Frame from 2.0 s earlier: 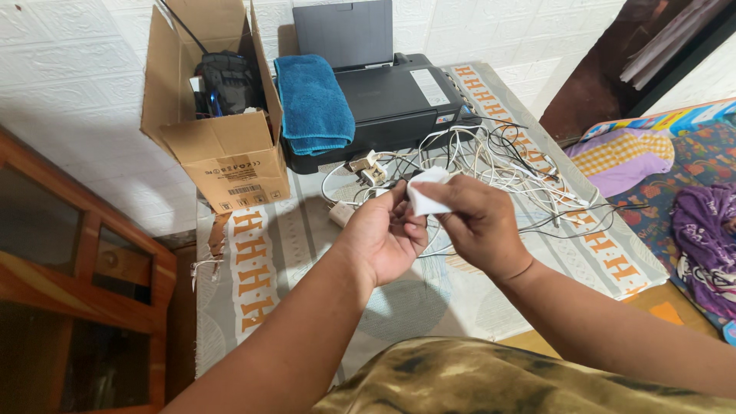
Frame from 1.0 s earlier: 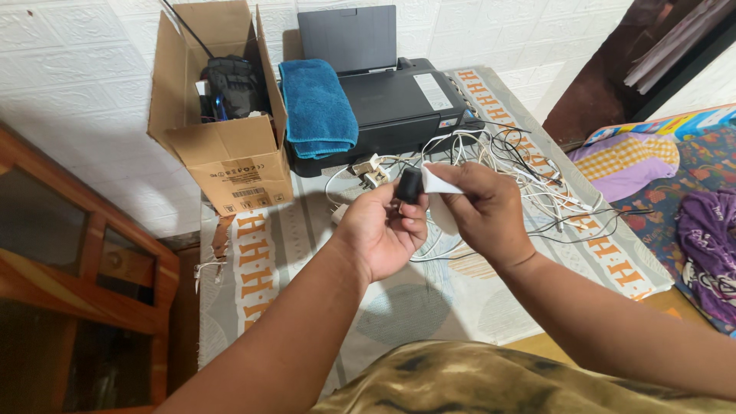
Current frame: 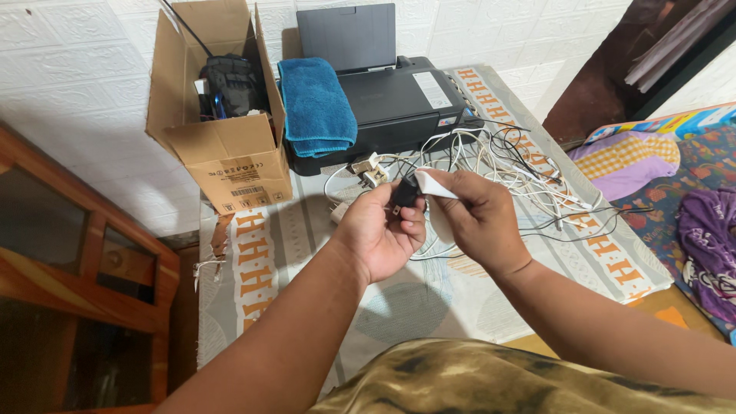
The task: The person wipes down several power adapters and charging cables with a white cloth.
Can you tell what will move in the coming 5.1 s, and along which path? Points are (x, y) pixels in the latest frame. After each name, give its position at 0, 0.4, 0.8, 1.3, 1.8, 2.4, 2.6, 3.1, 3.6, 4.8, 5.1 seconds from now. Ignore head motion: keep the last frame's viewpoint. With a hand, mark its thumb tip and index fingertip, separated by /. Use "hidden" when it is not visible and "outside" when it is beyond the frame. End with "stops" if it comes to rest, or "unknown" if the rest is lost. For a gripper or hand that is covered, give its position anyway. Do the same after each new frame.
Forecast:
white cloth: (435, 191) (436, 191) (430, 193) (421, 197) (429, 195) (438, 190) (434, 191) (467, 199) (425, 201) (434, 192) (434, 191)
black power adapter with thin cable: (406, 192) (407, 192) (405, 193) (398, 198) (403, 196) (410, 195) (410, 198) (397, 205) (393, 190) stops
left hand: (397, 182)/(412, 188) (399, 181)/(413, 188) (399, 179)/(412, 185) (404, 182)/(409, 184) (403, 177)/(413, 182) (405, 181)/(417, 192) (404, 182)/(415, 193) (399, 188)/(405, 188) (413, 198)/(407, 177) (398, 173)/(392, 172) (401, 171)/(394, 170)
right hand: (434, 193)/(420, 172) (439, 196)/(423, 174) (438, 199)/(423, 177) (430, 202)/(411, 183) (440, 200)/(420, 178) (439, 190)/(424, 171) (438, 192)/(422, 173) (468, 181)/(459, 169) (419, 209)/(408, 186) (430, 187)/(426, 174) (432, 188)/(428, 174)

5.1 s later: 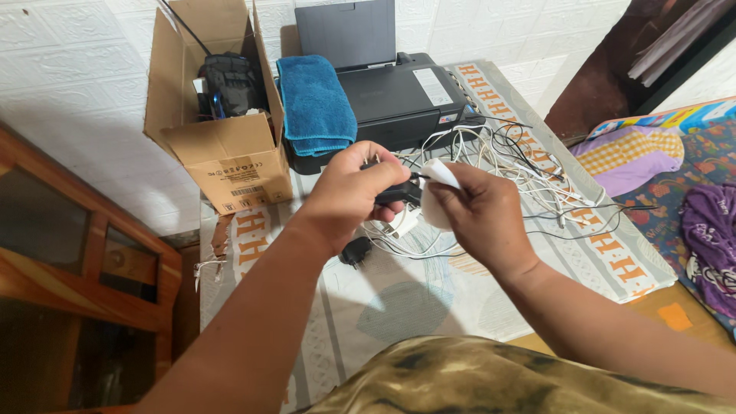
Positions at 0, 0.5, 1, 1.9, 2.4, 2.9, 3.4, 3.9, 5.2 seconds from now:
white cloth: (436, 191) (448, 187) (445, 182) (448, 176) (462, 173) (440, 176) (422, 180) (409, 176) (470, 182)
black power adapter with thin cable: (394, 193) (384, 191) (387, 192) (386, 187) (359, 198) (378, 209) (367, 212) (346, 223) (377, 263)
left hand: (402, 170)/(396, 169) (392, 167)/(386, 169) (398, 164)/(391, 166) (398, 161)/(393, 160) (372, 176)/(381, 172) (409, 188)/(402, 186) (393, 184)/(388, 183) (374, 186)/(373, 187) (428, 224)/(430, 219)
right hand: (434, 187)/(430, 173) (445, 182)/(441, 168) (443, 178)/(438, 165) (446, 172)/(444, 158) (463, 168)/(460, 154) (439, 173)/(436, 158) (419, 179)/(413, 164) (407, 179)/(398, 160) (469, 187)/(461, 167)

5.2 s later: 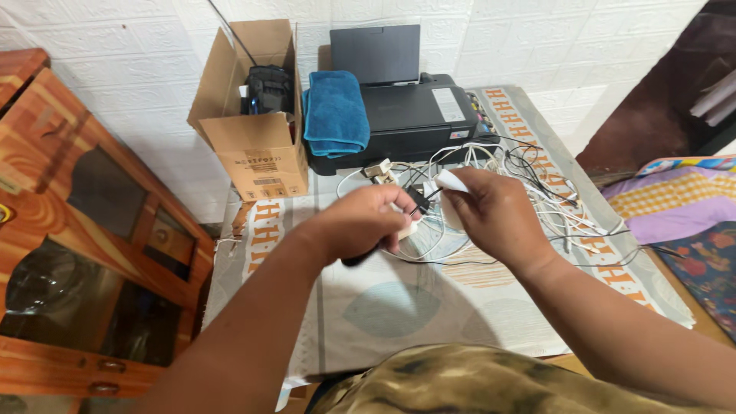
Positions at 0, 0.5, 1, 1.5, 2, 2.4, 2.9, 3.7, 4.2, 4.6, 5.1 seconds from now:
white cloth: (451, 191) (447, 188) (451, 181) (453, 181) (443, 183) (437, 188) (441, 183) (422, 187) (407, 188) (391, 185) (374, 184)
black power adapter with thin cable: (359, 255) (367, 253) (375, 253) (373, 250) (364, 247) (364, 248) (369, 245) (352, 259) (341, 264) (323, 252) (310, 248)
left hand: (408, 225)/(414, 222) (419, 188)/(429, 197) (420, 179)/(430, 192) (421, 182)/(429, 192) (411, 183)/(416, 192) (419, 178)/(423, 187) (420, 182)/(419, 190) (404, 191)/(405, 201) (389, 190)/(389, 198) (370, 187)/(371, 195) (351, 184)/(360, 189)
right hand: (449, 195)/(444, 176) (448, 190)/(443, 172) (451, 181)/(446, 165) (452, 184)/(447, 166) (443, 187)/(439, 172) (437, 189)/(433, 174) (438, 187)/(433, 172) (424, 190)/(416, 174) (407, 189)/(397, 173) (389, 187)/(382, 173) (370, 186)/(365, 172)

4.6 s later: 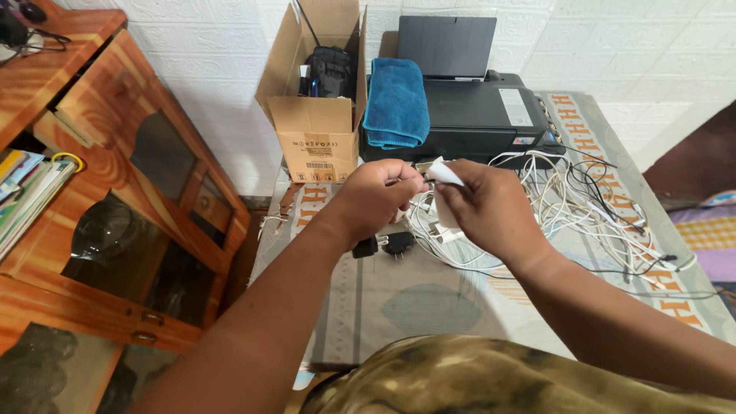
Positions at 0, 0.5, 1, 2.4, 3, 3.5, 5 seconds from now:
white cloth: (444, 186) (426, 184) (407, 173) (492, 170) (498, 167) (497, 162) (485, 185)
black power adapter with thin cable: (365, 246) (351, 239) (338, 237) (385, 229) (401, 226) (391, 227) (387, 243)
left hand: (422, 186)/(422, 194) (402, 180)/(410, 186) (389, 177)/(395, 183) (445, 167)/(462, 174) (468, 152)/(474, 162) (457, 147)/(461, 161) (449, 168)/(456, 180)
right hand: (442, 188)/(436, 173) (422, 185)/(418, 169) (406, 176)/(400, 163) (491, 163)/(491, 154) (496, 159)/(493, 149) (492, 158)/(490, 150) (481, 179)/(477, 166)

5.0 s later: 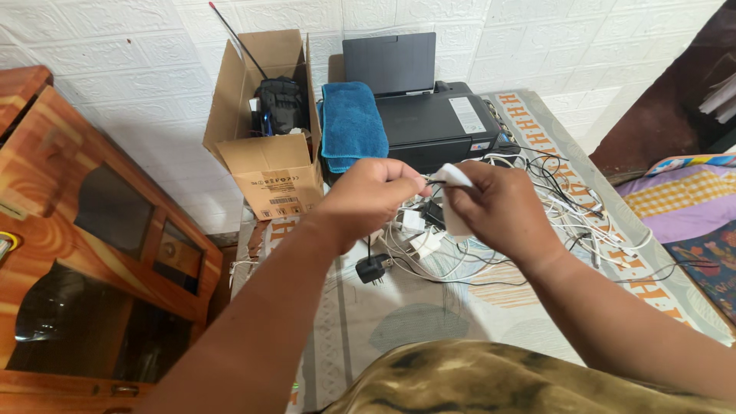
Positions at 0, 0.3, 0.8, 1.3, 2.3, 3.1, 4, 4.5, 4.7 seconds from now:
white cloth: (454, 195) (445, 202) (459, 213) (461, 221) (454, 234) (465, 208) (462, 206) (476, 218) (466, 213)
black power adapter with thin cable: (369, 269) (362, 277) (346, 287) (380, 298) (375, 302) (377, 292) (375, 288) stops
left hand: (417, 184)/(426, 195) (421, 181)/(426, 197) (422, 214)/(426, 221) (437, 216)/(434, 224) (426, 227)/(428, 233) (437, 179)/(440, 192) (433, 202)/(437, 207) (412, 194)/(414, 203) (435, 198)/(432, 205)
right hand: (450, 190)/(443, 178) (444, 198)/(437, 189) (458, 206)/(453, 195) (460, 222)/(459, 212) (446, 232)/(442, 228) (458, 201)/(457, 195) (458, 202)/(454, 192) (468, 210)/(471, 203) (461, 210)/(463, 202)

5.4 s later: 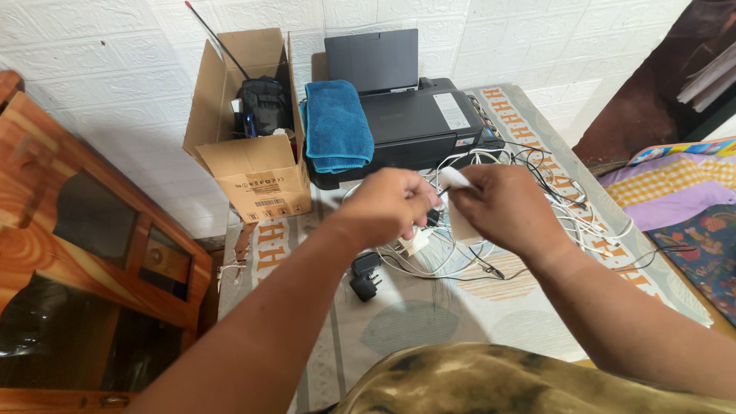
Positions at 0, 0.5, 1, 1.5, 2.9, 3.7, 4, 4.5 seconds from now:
white cloth: (458, 202) (446, 205) (447, 204) (457, 208) (454, 216) (448, 224) (451, 217) (468, 224)
black power adapter with thin cable: (363, 287) (367, 288) (368, 295) (371, 302) stops
left hand: (436, 199)/(439, 207) (423, 198)/(425, 204) (415, 183)/(420, 193) (418, 184)/(414, 193) (418, 192)/(408, 192) (423, 217)/(415, 226) (424, 225)/(417, 234) (406, 211)/(406, 210)
right hand: (453, 193)/(452, 186) (442, 200)/(440, 193) (441, 200)/(439, 190) (445, 200)/(448, 196) (442, 207)/(447, 205) (441, 217)/(445, 215) (444, 209)/(448, 204) (457, 216)/(463, 213)

